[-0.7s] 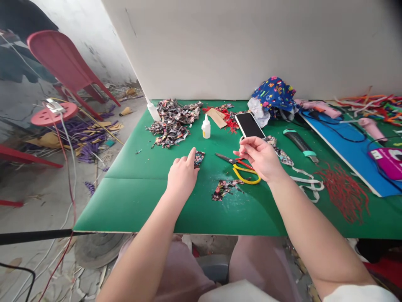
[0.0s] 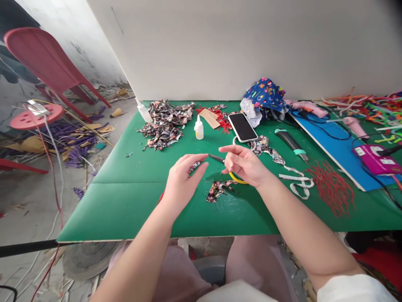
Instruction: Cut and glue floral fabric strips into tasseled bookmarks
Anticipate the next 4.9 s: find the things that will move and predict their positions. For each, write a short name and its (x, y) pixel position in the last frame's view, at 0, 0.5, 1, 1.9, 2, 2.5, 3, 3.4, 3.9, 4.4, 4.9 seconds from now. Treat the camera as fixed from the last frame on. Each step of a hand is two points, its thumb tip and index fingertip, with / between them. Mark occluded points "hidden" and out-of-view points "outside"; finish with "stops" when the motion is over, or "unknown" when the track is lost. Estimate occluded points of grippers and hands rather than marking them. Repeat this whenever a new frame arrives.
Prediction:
floral fabric bookmark with red tassel: (192, 169) (192, 169) (192, 165) (165, 147) (164, 146) (156, 154) (162, 153) (169, 152) stops
scissors with red and yellow handles: (230, 167) (230, 167) (232, 165) (230, 154) (229, 156) (222, 166) (222, 165) stops
left hand: (206, 164)/(208, 157) (224, 171)/(233, 168) (191, 174)/(190, 158) (173, 147)/(165, 140) (179, 152)/(165, 137) (184, 163)/(159, 148) (192, 166)/(168, 155) (196, 166)/(174, 153) (197, 166)/(174, 147) (196, 165)/(175, 148) (196, 165)/(177, 151)
right hand: (230, 155)/(221, 149) (220, 172)/(206, 171) (239, 172)/(241, 168) (217, 176)/(228, 146) (215, 178)/(228, 147) (215, 176)/(225, 157) (215, 174)/(226, 158) (217, 171)/(227, 158) (215, 171)/(228, 160) stops

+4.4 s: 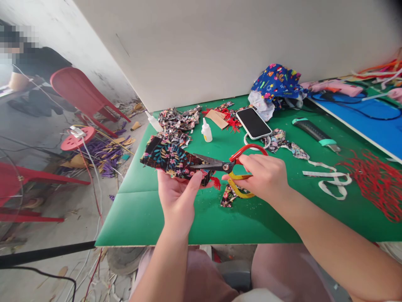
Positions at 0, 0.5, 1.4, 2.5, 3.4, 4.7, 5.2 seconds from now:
floral fabric bookmark with red tassel: (175, 160) (175, 161) (176, 159) (183, 162) (183, 164) (188, 177) (221, 165)
scissors with red and yellow handles: (229, 168) (229, 167) (229, 166) (228, 168) (228, 167) (242, 159) (245, 153)
left hand: (202, 173)/(180, 157) (203, 173)/(182, 159) (202, 171)/(179, 154) (212, 175)/(187, 154) (211, 175)/(189, 160) (192, 171)/(192, 160) (206, 165)/(197, 149)

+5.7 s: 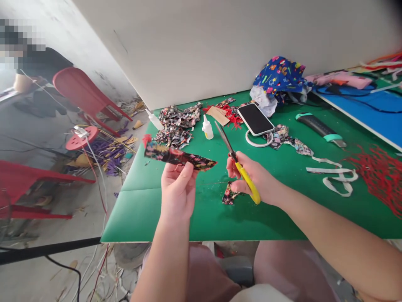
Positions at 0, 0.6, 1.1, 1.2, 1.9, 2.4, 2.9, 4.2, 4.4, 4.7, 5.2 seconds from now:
floral fabric bookmark with red tassel: (180, 157) (229, 169) (173, 161) (172, 163) (174, 166) (176, 166) (176, 166) (174, 163) (178, 164) stops
scissors with red and yellow handles: (235, 159) (256, 152) (239, 157) (233, 158) (225, 162) (226, 162) (225, 162) (230, 149) (224, 160) (221, 160) (218, 160)
left hand: (192, 161)/(186, 157) (215, 165)/(207, 144) (175, 165)/(154, 149) (176, 166)/(157, 152) (169, 172)/(157, 151) (172, 169)/(160, 150) (170, 170)/(158, 150) (179, 166)/(161, 153) (183, 167)/(168, 154) (185, 166)/(171, 158) (184, 166)/(170, 151)
right hand: (225, 184)/(233, 171) (232, 167)/(244, 161) (232, 180)/(250, 156) (228, 176)/(245, 153) (227, 172)/(242, 157) (234, 168)/(247, 162) (232, 168)/(246, 164) (224, 179)/(245, 154) (221, 179)/(241, 161) (222, 173)/(237, 156) (227, 172)/(236, 158)

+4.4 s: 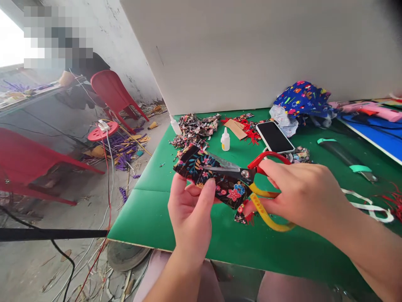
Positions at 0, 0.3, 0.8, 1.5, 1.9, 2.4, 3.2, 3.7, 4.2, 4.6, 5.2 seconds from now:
floral fabric bookmark with red tassel: (209, 175) (210, 175) (209, 174) (239, 196) (264, 215) (267, 215) (258, 206) (255, 201) (255, 199) (257, 200) hidden
scissors with red and yellow handles: (249, 176) (246, 176) (243, 176) (265, 199) (291, 225) (293, 225) (314, 211) (281, 144) (289, 145) (291, 145) (316, 150)
left hand: (214, 179)/(199, 164) (215, 178)/(202, 167) (213, 178)/(200, 160) (242, 192)/(230, 177) (266, 210)/(252, 190) (269, 210)/(254, 192) (260, 200)/(246, 183) (258, 192)/(243, 177) (259, 190)/(244, 176) (260, 189)/(242, 170) unknown
right hand: (246, 196)/(267, 180) (248, 190)/(263, 175) (253, 190)/(261, 177) (275, 219)/(280, 204) (302, 250)/(308, 238) (305, 250)/(310, 239) (300, 241)/(315, 218) (281, 143)/(281, 143) (288, 141)/(288, 142) (289, 143)/(289, 144) (300, 149)/(305, 155)

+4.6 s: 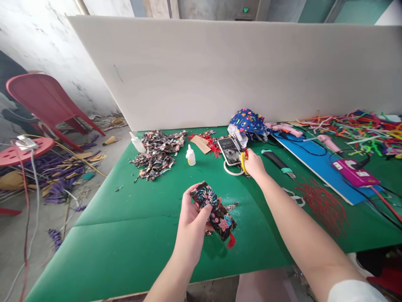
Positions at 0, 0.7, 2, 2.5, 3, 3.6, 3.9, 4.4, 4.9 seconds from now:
floral fabric bookmark with red tassel: (214, 211) hidden (210, 185) (208, 186) (210, 188) (205, 186) (198, 181) (193, 182) (187, 177)
scissors with red and yellow handles: (243, 157) (256, 161) (229, 178) (230, 159) (240, 165) (263, 170) (265, 167) (282, 165) (235, 186)
smartphone in white case: (230, 150) (230, 150) (230, 150) (230, 148) (233, 158) (236, 165) stops
right hand: (241, 155)/(242, 156) (246, 161)/(251, 164) (220, 184)/(230, 180) (227, 162)/(238, 156) (236, 166)/(247, 159) (252, 163)/(260, 167) (257, 160)/(261, 165) (269, 157)/(265, 164) (227, 191)/(231, 190)

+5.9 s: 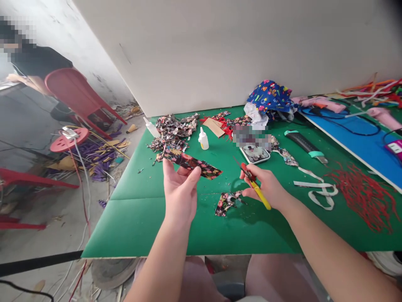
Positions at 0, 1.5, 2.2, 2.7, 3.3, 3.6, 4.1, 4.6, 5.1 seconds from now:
floral fabric bookmark with red tassel: (191, 164) (200, 162) (201, 162) (200, 162) (198, 163) (199, 163) (203, 161) stops
scissors with red and yellow handles: (250, 178) (239, 186) (240, 187) (239, 187) (242, 183) (239, 187) stops
left hand: (202, 168)/(178, 149) (217, 170)/(193, 142) (218, 171)/(195, 142) (215, 171)/(192, 142) (211, 171)/(188, 141) (212, 171)/(191, 142) (219, 173)/(200, 145) stops
right hand: (236, 190)/(247, 181) (232, 200)/(247, 192) (233, 198)/(251, 193) (232, 199)/(252, 194) (236, 211)/(246, 190) (236, 222)/(250, 191) (235, 220)/(249, 193) (234, 209)/(251, 195) (237, 201)/(251, 196)

